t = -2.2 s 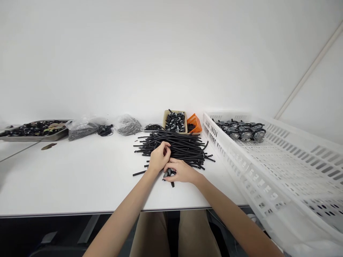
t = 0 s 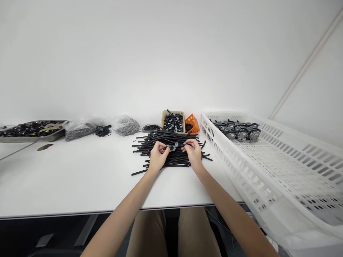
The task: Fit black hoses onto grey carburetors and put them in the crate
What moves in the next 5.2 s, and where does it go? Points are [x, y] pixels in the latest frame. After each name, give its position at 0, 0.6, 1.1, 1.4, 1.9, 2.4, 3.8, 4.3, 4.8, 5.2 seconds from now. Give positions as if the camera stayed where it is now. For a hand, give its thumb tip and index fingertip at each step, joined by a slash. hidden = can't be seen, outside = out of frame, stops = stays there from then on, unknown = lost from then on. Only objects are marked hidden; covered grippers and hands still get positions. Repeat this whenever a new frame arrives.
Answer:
short black hose with small grey filter: [175, 146] [174, 148] [175, 149] [174, 148] [175, 149] [175, 149] [186, 141] [182, 138] [182, 146] [179, 149]
left hand: [170, 146]/[164, 148] [175, 152]/[172, 145] [175, 152]/[173, 147] [175, 150]/[170, 143] [175, 152]/[171, 146] [175, 153]/[172, 147] [175, 153]/[174, 148] [171, 152]/[173, 151] [123, 154]/[115, 156] [111, 156]/[106, 163]
right hand: [185, 145]/[186, 143] [182, 144]/[183, 143] [182, 145]/[182, 142] [180, 148]/[179, 141] [176, 150]/[176, 143] [175, 151]/[175, 143] [183, 141]/[187, 143] [181, 145]/[181, 140] [183, 144]/[181, 142] [180, 148]/[177, 145]

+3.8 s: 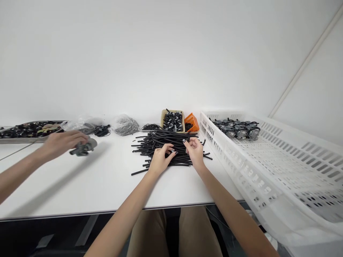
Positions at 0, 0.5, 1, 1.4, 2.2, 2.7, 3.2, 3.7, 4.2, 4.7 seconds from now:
short black hose with small grey filter: [186, 141] [181, 137] [182, 146] [178, 148] [182, 144] [180, 149] [178, 147] stops
grey metal carburetor: [84, 147] [84, 147] [84, 147] [108, 151] [175, 161] stops
left hand: [175, 152]/[174, 148] [171, 152]/[173, 150] [123, 155]/[114, 156] [110, 157]/[105, 164] [179, 160]/[173, 155] [177, 173]/[176, 153] [174, 166]/[173, 152] stops
right hand: [183, 141]/[187, 142] [181, 144]/[181, 140] [183, 143]/[181, 141] [180, 147]/[177, 145] [183, 144]/[182, 142] [181, 151]/[179, 147] [179, 151]/[176, 144] stops

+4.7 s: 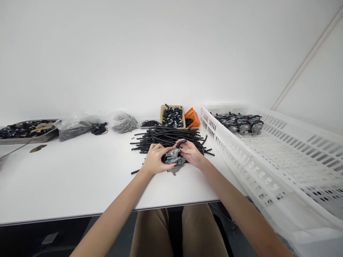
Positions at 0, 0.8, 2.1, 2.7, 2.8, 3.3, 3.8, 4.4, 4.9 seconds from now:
right hand: [180, 148]/[177, 143] [178, 150]/[177, 144] [179, 149]/[175, 139] [180, 149]/[175, 138] [179, 151]/[175, 137] [180, 149]/[175, 136] [177, 152]/[173, 137] [177, 153]/[173, 138] [175, 152]/[174, 141]

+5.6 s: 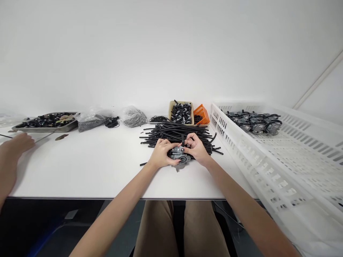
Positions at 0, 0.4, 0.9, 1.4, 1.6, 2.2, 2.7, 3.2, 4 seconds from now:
right hand: [181, 149]/[188, 140] [182, 148]/[182, 134] [183, 148]/[180, 139] [186, 146]/[188, 144] [186, 146]/[185, 140] [183, 143]/[183, 140] [184, 144]/[183, 140] [183, 144]/[184, 140] [200, 135]/[198, 133]

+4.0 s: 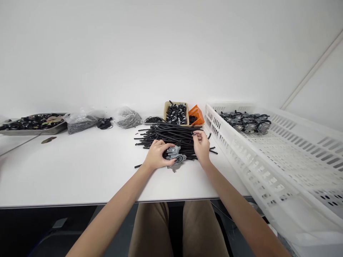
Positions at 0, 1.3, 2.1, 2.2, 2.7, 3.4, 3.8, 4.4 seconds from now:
long black rubber hose: [180, 131] [231, 172] [214, 196] [207, 204] [199, 212] [197, 214] [200, 214] [201, 215]
right hand: [195, 135]/[193, 133] [211, 157]/[209, 163] [180, 171]/[181, 172] [179, 173]/[180, 175] [178, 176]/[182, 182] [180, 175]/[183, 182] [177, 178]/[181, 184] [179, 174]/[181, 180]

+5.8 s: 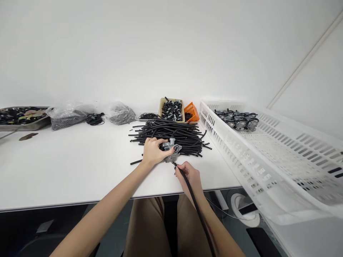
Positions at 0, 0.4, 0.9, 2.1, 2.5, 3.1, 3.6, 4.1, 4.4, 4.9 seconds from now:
grey metal carburetor: [171, 150] [172, 150] [171, 150] [170, 153] [166, 146] [165, 137] [166, 138] [169, 135] [167, 138] [164, 138]
long black rubber hose: [196, 206] [194, 207] [205, 190] [173, 167] [169, 159] [163, 148] [153, 140] [163, 145] [168, 151] [169, 149]
left hand: [174, 147]/[168, 142] [174, 147]/[168, 141] [171, 146]/[167, 142] [166, 150]/[161, 128] [162, 145]/[152, 123] [159, 132]/[139, 123] [131, 123]/[148, 122] [162, 134]/[156, 124] [163, 139]/[164, 130] [165, 139]/[160, 127]
right hand: [176, 168]/[179, 173] [177, 167]/[180, 172] [179, 165]/[180, 166] [174, 159]/[173, 140] [169, 155]/[164, 135] [165, 143]/[166, 127] [168, 140]/[168, 127] [169, 138]/[169, 124] [170, 142]/[166, 126] [168, 141]/[164, 128]

